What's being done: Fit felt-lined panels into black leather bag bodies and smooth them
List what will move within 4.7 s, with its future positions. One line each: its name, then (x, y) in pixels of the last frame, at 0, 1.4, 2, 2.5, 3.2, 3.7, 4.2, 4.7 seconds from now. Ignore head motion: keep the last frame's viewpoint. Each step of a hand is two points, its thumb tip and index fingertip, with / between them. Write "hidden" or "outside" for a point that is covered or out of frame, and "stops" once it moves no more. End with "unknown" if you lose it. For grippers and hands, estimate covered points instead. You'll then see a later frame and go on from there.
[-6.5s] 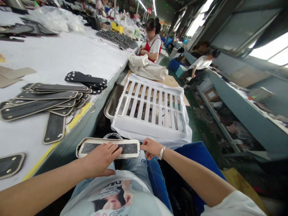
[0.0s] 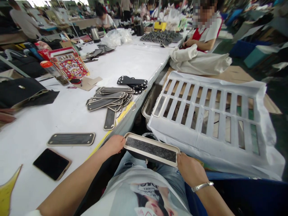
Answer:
black leather bag body: (150, 156) (151, 157) (151, 157) (151, 158) (147, 151) stops
gray felt-lined panel with cream edge: (151, 149) (152, 150) (152, 150) (151, 151) (147, 150) stops
right hand: (179, 158)/(179, 162) (180, 158)/(179, 162) (181, 159)/(179, 161) (180, 160)/(179, 161) (185, 152)/(178, 161) (179, 161)/(179, 170) (179, 161)/(177, 170) (180, 155)/(178, 168)

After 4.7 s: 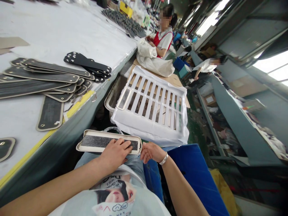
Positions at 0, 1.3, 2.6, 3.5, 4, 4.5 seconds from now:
black leather bag body: (109, 144) (113, 147) (118, 151) (110, 149) (116, 148) (115, 150)
gray felt-lined panel with cream edge: (109, 143) (113, 143) (119, 147) (112, 146) (117, 145) (116, 146)
left hand: (127, 159)/(131, 150) (87, 136)/(78, 137) (129, 140)/(132, 141) (136, 151)/(135, 138) (118, 138)/(124, 136) unknown
right hand: (141, 142)/(140, 153) (137, 144)/(139, 151) (139, 140)/(136, 142) (137, 140)/(138, 144) (132, 137)/(130, 137) (125, 139)/(123, 137)

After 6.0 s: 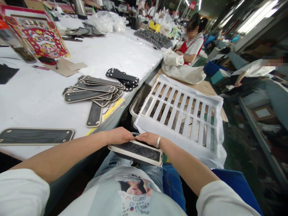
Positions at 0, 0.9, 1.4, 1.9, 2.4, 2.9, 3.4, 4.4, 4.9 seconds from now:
black leather bag body: (135, 157) (136, 153) (135, 154) (133, 153) (135, 153) (134, 151) (134, 147) (137, 150) (136, 158)
left hand: (130, 140)/(134, 142) (122, 135)/(127, 134) (118, 135)/(125, 136) (116, 134)/(122, 134) (115, 134)/(119, 136) (122, 136)/(124, 136) (151, 163)/(151, 164) (151, 161)/(151, 162) (141, 161)/(140, 161)
right hand: (136, 138)/(134, 140) (135, 137)/(132, 140) (130, 136)/(127, 140) (123, 133)/(122, 138) (122, 133)/(119, 136) (149, 142)/(145, 142) (160, 168)/(159, 164) unknown

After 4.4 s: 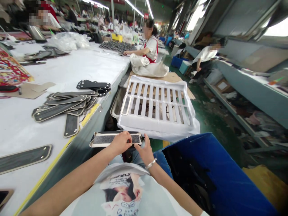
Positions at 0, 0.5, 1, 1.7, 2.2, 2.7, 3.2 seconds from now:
black leather bag body: (115, 139) (116, 146) (115, 144) (116, 145) (114, 145) (116, 142) (113, 142)
left hand: (130, 144)/(131, 145) (120, 146)/(120, 148) (118, 144)/(119, 145) (112, 144)/(111, 146) (99, 145)/(99, 146) (98, 143)/(98, 145) (89, 142)/(88, 144)

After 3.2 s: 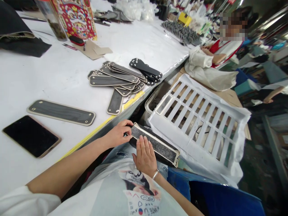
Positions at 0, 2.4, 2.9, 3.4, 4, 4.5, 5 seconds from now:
black leather bag body: (154, 149) (157, 165) (164, 166) (180, 172) (171, 164) (162, 156) (163, 156)
gray felt-lined panel with cream edge: (155, 144) (166, 159) (169, 159) (178, 165) (173, 158) (164, 151) (165, 151)
flat yellow curved tool: hidden hidden hidden (142, 147) (211, 170) (186, 164) (184, 164)
right hand: (133, 152)/(138, 140) (154, 179)/(150, 170) (158, 182)/(152, 172) (166, 174)/(159, 160) (213, 165)/(200, 166) (189, 151)/(186, 158) (191, 154)/(186, 159)

